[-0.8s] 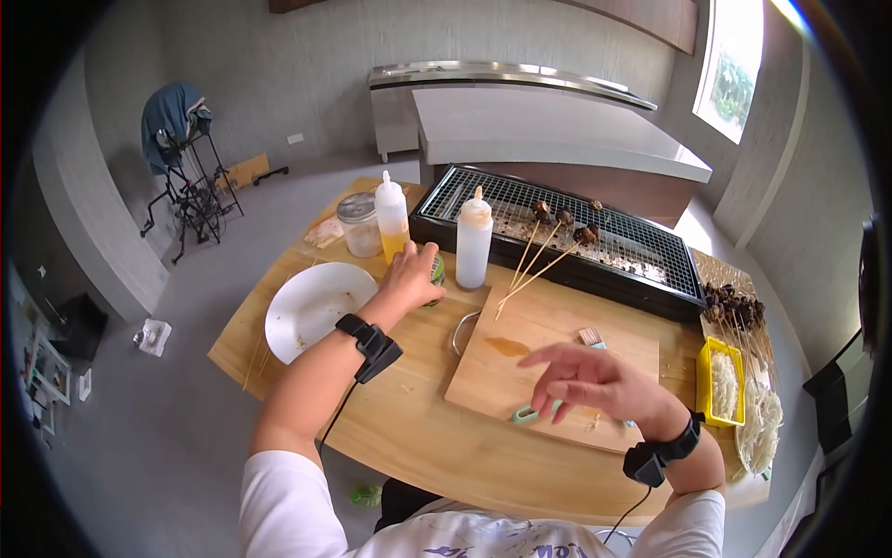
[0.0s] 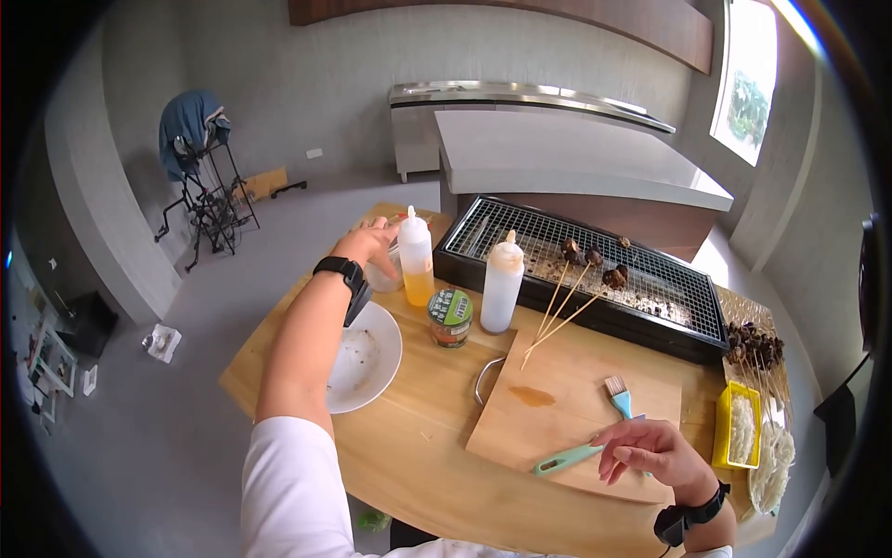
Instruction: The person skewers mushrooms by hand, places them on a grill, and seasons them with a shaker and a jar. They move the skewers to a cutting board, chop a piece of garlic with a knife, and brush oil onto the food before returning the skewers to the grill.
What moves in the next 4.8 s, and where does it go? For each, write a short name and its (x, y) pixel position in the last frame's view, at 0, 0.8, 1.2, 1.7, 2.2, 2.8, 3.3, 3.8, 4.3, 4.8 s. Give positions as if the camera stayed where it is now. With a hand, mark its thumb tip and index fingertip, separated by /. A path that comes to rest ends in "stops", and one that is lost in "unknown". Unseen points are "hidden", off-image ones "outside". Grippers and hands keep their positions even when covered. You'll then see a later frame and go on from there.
clear shaker jar with metal lid: (382, 262) (558, 305) (654, 301) (665, 235) (624, 239) (670, 243) (669, 247) (652, 242) (625, 242) (675, 225)
bunch of three mushroom skewers: (580, 278) (580, 278) (580, 278) (587, 278) (590, 281) (594, 276) (590, 264) (598, 262) (574, 267) (569, 275)
left hand: (387, 280)/(407, 221) (542, 347)/(556, 249) (630, 369)/(622, 281) (530, 346)/(527, 317) (548, 342)/(546, 329) (549, 331)/(542, 332) (553, 321)/(554, 339) (555, 320)/(557, 339) (547, 332)/(549, 350) (545, 336)/(541, 349)
right hand: (618, 449)/(597, 441) (629, 330)/(571, 320) (706, 308)/(664, 287) (682, 231)/(684, 225) (624, 244)/(656, 214) (694, 240)/(682, 237) (696, 242)/(680, 237) (669, 238)/(682, 232) (630, 237)/(659, 223) (709, 234)/(671, 223)

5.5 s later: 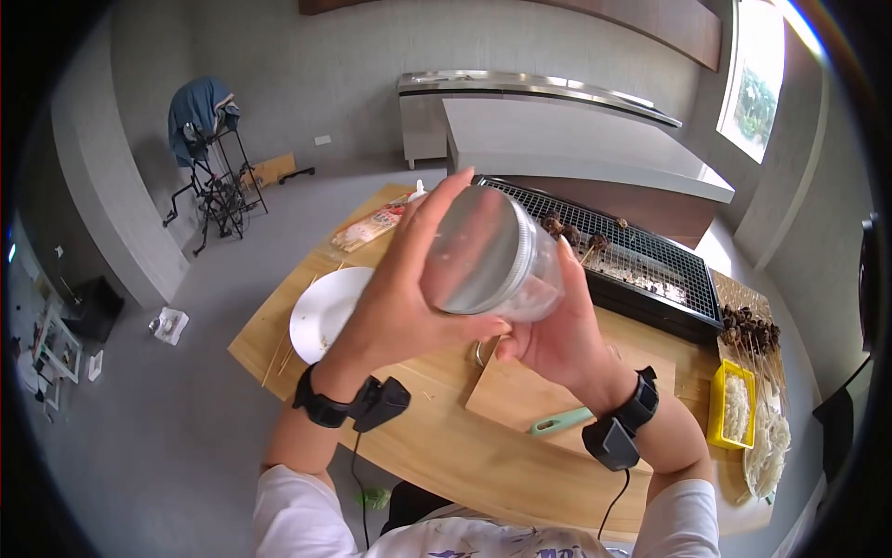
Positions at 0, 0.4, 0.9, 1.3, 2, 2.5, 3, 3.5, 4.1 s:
clear shaker jar with metal lid: (495, 257) (365, 202) (387, 230) (391, 237) stops
bunch of three mushroom skewers: (573, 243) (573, 243) (573, 243) (573, 243) (597, 241) (676, 270) (685, 274) (693, 278) (696, 273)
left hand: (505, 324)/(464, 175) (374, 229)/(345, 151) (395, 239)/(377, 191) (405, 244)/(380, 201) (427, 255)/(412, 186) (522, 373)/(532, 307) (492, 345)/(496, 312) (494, 345)/(499, 320) (491, 348)/(498, 325)
right hand: (571, 239)/(485, 257) (533, 266)/(515, 263) (570, 291)/(563, 296) (545, 282)/(533, 286) (589, 284)/(575, 284) (663, 305)/(653, 302) (669, 314)/(655, 306) stops

